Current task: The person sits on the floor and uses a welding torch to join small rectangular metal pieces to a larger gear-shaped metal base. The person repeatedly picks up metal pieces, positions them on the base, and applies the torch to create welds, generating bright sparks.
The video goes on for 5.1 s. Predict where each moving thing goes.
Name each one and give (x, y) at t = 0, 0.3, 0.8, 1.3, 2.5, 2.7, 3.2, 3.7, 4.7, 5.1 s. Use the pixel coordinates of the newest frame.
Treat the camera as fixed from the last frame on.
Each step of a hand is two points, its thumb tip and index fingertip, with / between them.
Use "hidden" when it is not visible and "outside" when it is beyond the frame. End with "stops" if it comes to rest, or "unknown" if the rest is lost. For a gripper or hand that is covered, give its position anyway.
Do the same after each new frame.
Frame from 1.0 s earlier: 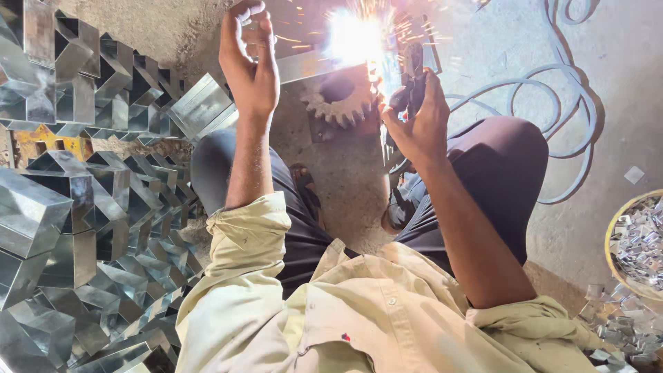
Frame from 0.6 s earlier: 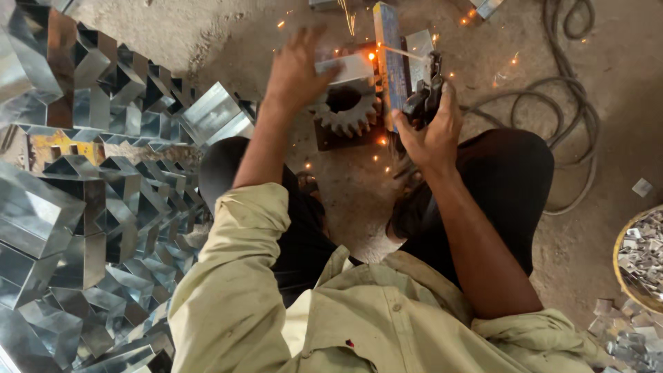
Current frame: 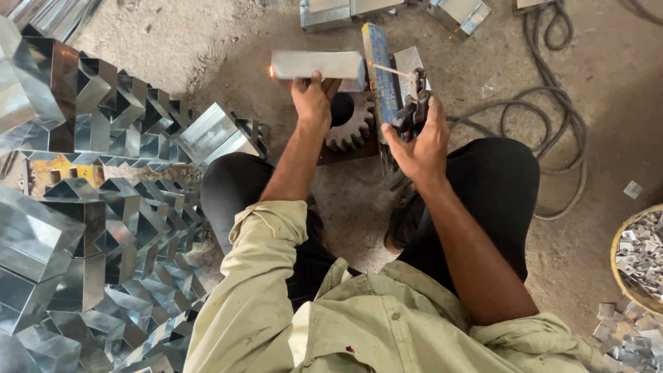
rectangular sheet-metal box piece: (317, 68) (320, 71) (325, 68) (324, 71) (325, 77) (325, 78) (323, 76) (323, 80) (326, 99) (322, 94)
black welding electrode holder with rod: (413, 108) (412, 107) (409, 107) (407, 105) (408, 115) (411, 113) (411, 113) (407, 114) (413, 130) (411, 125)
left hand: (316, 71)/(310, 65) (322, 75)/(317, 70) (327, 72)/(327, 81) (316, 76)/(324, 85) (303, 83)/(319, 88) (309, 84)/(321, 92) (313, 79)/(318, 82) (317, 81)/(319, 81) (320, 89)/(322, 91) (324, 91)/(322, 93)
right hand: (386, 125)/(426, 91) (385, 128)/(425, 93) (384, 127)/(425, 90) (382, 126)/(423, 90) (389, 124)/(419, 90) (385, 130)/(422, 97) (385, 130)/(427, 95) (383, 132)/(423, 97) (385, 142)/(428, 111) (382, 141)/(428, 109)

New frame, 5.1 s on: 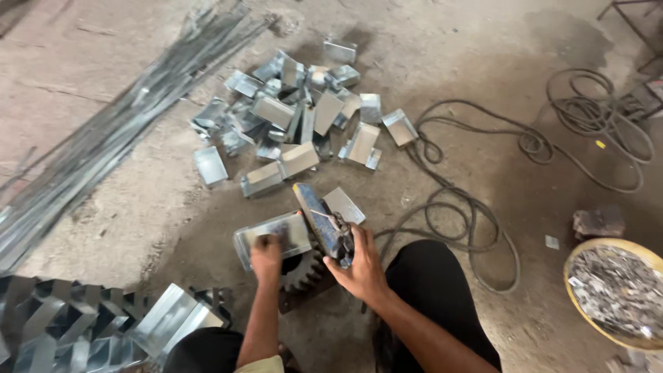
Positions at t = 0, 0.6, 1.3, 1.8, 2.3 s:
left hand: (275, 237)/(274, 238) (270, 246)/(272, 232) (258, 231)/(259, 218) (231, 227)/(236, 217) (227, 231)/(228, 218)

